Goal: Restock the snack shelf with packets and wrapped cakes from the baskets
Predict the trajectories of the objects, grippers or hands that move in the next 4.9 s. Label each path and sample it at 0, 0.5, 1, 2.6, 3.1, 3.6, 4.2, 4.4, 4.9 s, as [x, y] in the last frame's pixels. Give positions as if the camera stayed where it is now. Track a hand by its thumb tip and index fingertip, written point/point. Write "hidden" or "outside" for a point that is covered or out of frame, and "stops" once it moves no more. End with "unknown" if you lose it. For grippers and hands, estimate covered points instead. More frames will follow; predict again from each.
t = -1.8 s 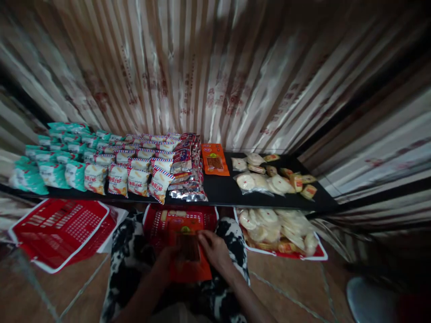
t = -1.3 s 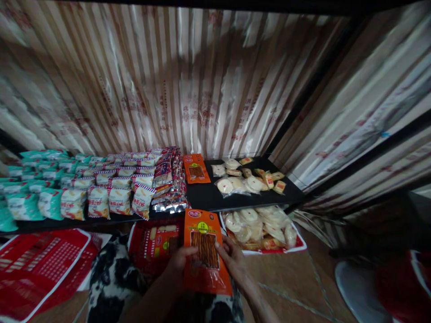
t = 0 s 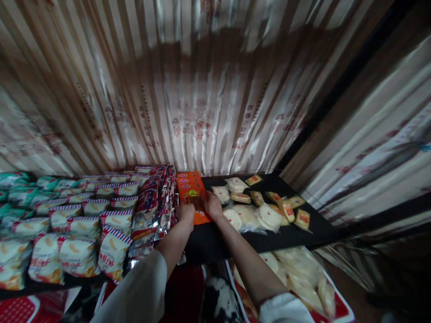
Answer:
orange snack packet: hidden hidden hidden [164, 297] [166, 296] [155, 300] outside outside [204, 249]
right hand: [203, 197]/[204, 192] [203, 196]/[202, 196] [204, 200]/[202, 195] outside/[158, 293] [160, 322]/[160, 298] [161, 322]/outside outside outside [214, 257]/[212, 248]

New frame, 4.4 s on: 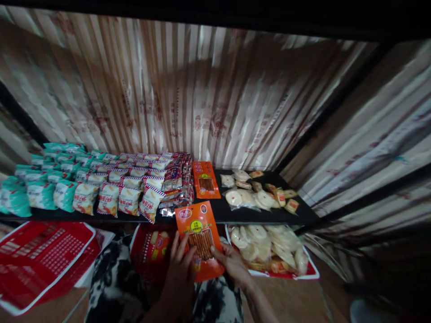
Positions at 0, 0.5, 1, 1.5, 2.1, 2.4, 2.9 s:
orange snack packet: [200, 240] [214, 210] [210, 191] stops
left hand: [188, 261]/[196, 248] [208, 224]/[211, 213] [209, 197]/[209, 191] [209, 194]/[207, 189] [208, 196]/[207, 187] stops
right hand: [212, 247]/[204, 249] [222, 213]/[220, 211] [220, 193]/[220, 185] [218, 192]/[217, 188] [209, 181]/[208, 176] stops

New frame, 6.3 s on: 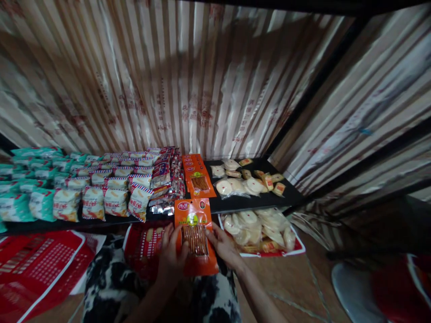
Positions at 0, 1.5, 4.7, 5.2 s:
orange snack packet: [195, 237] [203, 188] [200, 185] [200, 185]
left hand: [182, 240]/[181, 227] [200, 192]/[195, 187] unknown
right hand: [205, 229]/[200, 225] [211, 184]/[208, 181] [164, 262]/[165, 258] [169, 254]/[161, 245]

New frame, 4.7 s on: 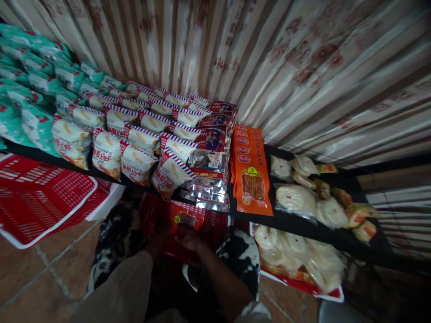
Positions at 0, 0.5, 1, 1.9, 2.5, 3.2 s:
orange snack packet: [185, 226] [185, 232] [211, 274] [268, 226] [257, 198] [255, 196]
right hand: [174, 235]/[175, 229] [185, 238]/[178, 225] [225, 280]/[215, 262] [290, 220]/[280, 210] [276, 194]/[271, 184] [268, 192]/[267, 184]

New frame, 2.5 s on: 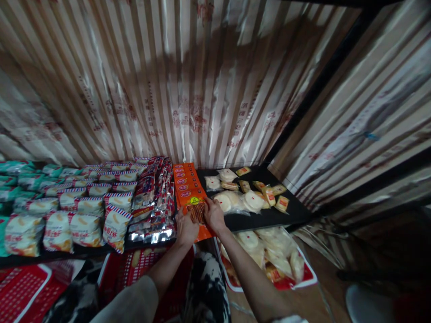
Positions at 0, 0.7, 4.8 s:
orange snack packet: [196, 214] [195, 213] [190, 193]
left hand: [193, 220]/[192, 212] [192, 219]/[191, 212] [193, 241]/[185, 225]
right hand: [207, 204]/[205, 198] [201, 205]/[202, 200] [212, 224]/[214, 210]

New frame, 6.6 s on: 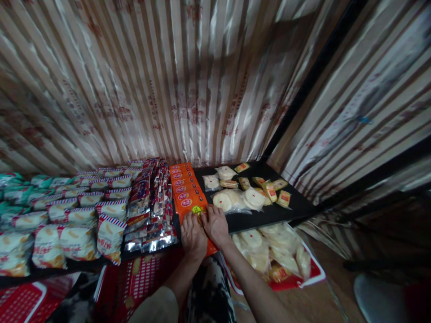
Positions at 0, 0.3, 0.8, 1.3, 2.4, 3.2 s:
left hand: [198, 222]/[197, 216] [198, 224]/[197, 214] [197, 226]/[197, 215] [189, 206]/[183, 201] [188, 202]/[179, 196] [183, 195]/[174, 193]
right hand: [204, 213]/[206, 208] [199, 207]/[202, 195] [189, 204]/[193, 191] [191, 203]/[194, 191] stops

